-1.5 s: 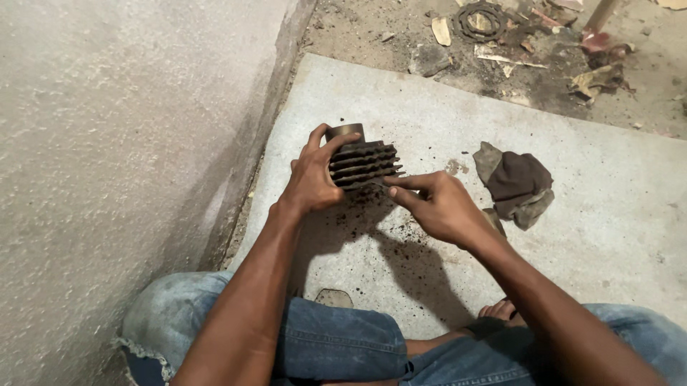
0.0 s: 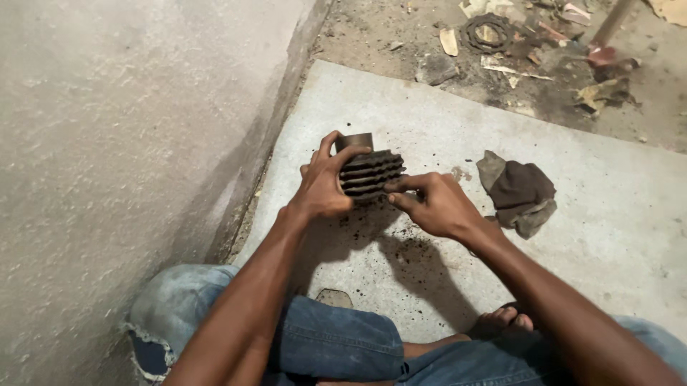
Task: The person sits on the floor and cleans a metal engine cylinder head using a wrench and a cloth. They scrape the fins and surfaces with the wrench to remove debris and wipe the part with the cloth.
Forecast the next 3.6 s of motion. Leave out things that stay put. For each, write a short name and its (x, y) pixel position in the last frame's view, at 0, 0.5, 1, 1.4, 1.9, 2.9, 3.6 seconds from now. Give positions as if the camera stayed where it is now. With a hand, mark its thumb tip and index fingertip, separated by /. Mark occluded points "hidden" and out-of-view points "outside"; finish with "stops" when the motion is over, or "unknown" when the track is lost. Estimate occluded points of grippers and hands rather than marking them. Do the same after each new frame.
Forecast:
flat metal scraper blade: (386, 194) (387, 190) (383, 191) (381, 190) (378, 189) (379, 194) (389, 209)
left hand: (357, 205)/(365, 155) (344, 198)/(357, 151) (345, 199)/(356, 148) (344, 199)/(352, 148) (345, 198)/(351, 147) (348, 206)/(356, 154) (354, 219)/(367, 162)
right hand: (392, 198)/(388, 191) (399, 201)/(396, 194) (394, 204)/(392, 198) (393, 203)/(391, 198) (389, 201)/(387, 193) (389, 203)/(389, 198) (401, 209)/(400, 204)

